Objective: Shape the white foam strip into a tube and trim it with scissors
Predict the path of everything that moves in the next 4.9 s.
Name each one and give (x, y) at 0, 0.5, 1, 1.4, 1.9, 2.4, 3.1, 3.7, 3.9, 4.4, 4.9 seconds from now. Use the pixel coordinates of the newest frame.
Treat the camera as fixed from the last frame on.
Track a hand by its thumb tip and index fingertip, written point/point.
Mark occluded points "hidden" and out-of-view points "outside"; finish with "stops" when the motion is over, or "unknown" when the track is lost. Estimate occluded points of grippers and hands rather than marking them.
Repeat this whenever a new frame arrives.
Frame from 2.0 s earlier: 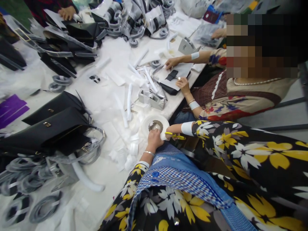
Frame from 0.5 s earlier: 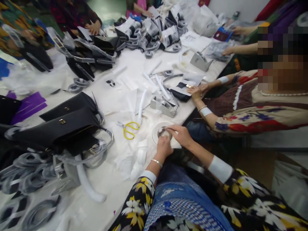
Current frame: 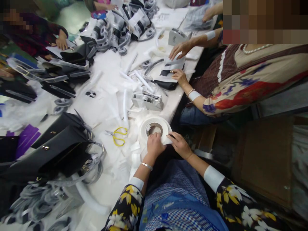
bundle of white foam strips: (166, 139) (166, 143) (166, 143) (154, 149) (147, 154) (141, 157) (139, 155) (143, 158) (144, 158) (146, 151) (146, 150)
left hand: (165, 144)/(161, 137) (164, 142)/(160, 138) (165, 143)/(160, 137) (159, 155)/(160, 154) (146, 155)/(152, 150) (140, 154)/(145, 152) (136, 152)/(139, 149) (140, 154)/(144, 151) (138, 152)/(141, 148) (140, 147)/(144, 141) (142, 149)/(146, 144)
right hand: (171, 141)/(165, 136) (172, 143)/(167, 142) (171, 142)/(166, 142) (171, 148)/(167, 147) (158, 166)/(161, 164) (151, 152)/(147, 153) (165, 148)/(165, 141) (160, 168)/(157, 167) (161, 175)/(157, 175) (162, 168)/(160, 166) (160, 160)/(159, 156)

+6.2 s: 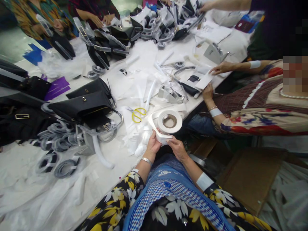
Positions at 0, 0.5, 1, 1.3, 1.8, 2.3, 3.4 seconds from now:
bundle of white foam strips: (159, 133) (158, 127) (156, 117) (149, 92) (129, 81) (101, 95) outside
left hand: (155, 129)/(158, 128) (158, 128)/(164, 130) (151, 122)/(154, 121) (166, 93)/(163, 96) (112, 45)/(82, 26) (85, 54)/(68, 46) unknown
right hand: (167, 141)/(165, 140) (169, 130)/(170, 122) (161, 106)/(158, 104) (151, 78)/(145, 78) outside unknown

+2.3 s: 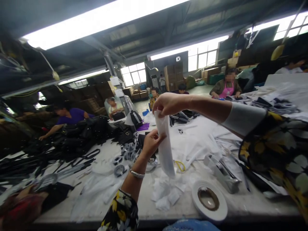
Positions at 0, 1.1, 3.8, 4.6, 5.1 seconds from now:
bundle of white foam strips: (165, 142) (130, 169) (147, 172) (156, 207) (161, 205)
left hand: (166, 135)/(164, 131) (126, 147)/(133, 148) (153, 146)/(158, 149) (166, 197)/(173, 206) (171, 203)/(181, 210)
right hand: (158, 118)/(154, 114) (126, 168)/(134, 154) unknown

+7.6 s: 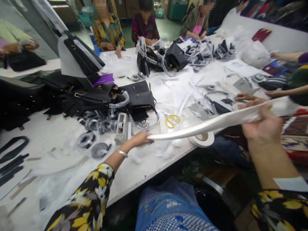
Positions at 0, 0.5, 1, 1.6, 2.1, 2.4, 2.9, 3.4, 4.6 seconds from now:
bundle of white foam strips: (217, 123) (183, 133) (161, 138) (163, 140) (162, 140) (161, 144) (158, 148) (159, 144) (152, 151)

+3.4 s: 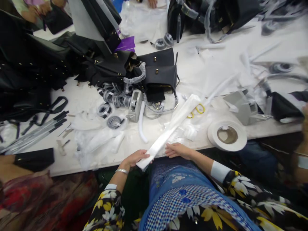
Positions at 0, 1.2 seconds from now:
bundle of white foam strips: (168, 132) (160, 136)
right hand: (166, 143)/(165, 149) (159, 136)/(159, 137)

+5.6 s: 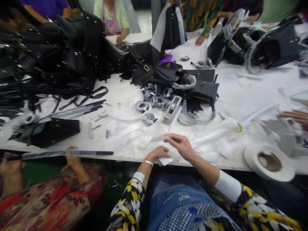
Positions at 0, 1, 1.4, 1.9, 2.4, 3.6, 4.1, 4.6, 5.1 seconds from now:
bundle of white foam strips: (200, 141) (198, 142) (198, 144) (199, 143) (197, 144) (190, 148) (191, 149) (187, 149) (184, 149)
left hand: (171, 157)/(169, 155) (172, 161)/(172, 160) (168, 161)/(172, 160) (172, 154)/(172, 159) (174, 161)/(171, 160) (172, 161)/(170, 162) (175, 163)/(172, 163) (171, 165)/(169, 164) (167, 164)/(166, 164)
right hand: (167, 140)/(164, 138) (178, 163)/(175, 162) (180, 161)/(174, 158) (179, 162)/(173, 157) (183, 151)/(183, 145) (198, 155)/(193, 160) (182, 147)/(177, 147) (190, 139)/(190, 139) (194, 135)/(193, 133)

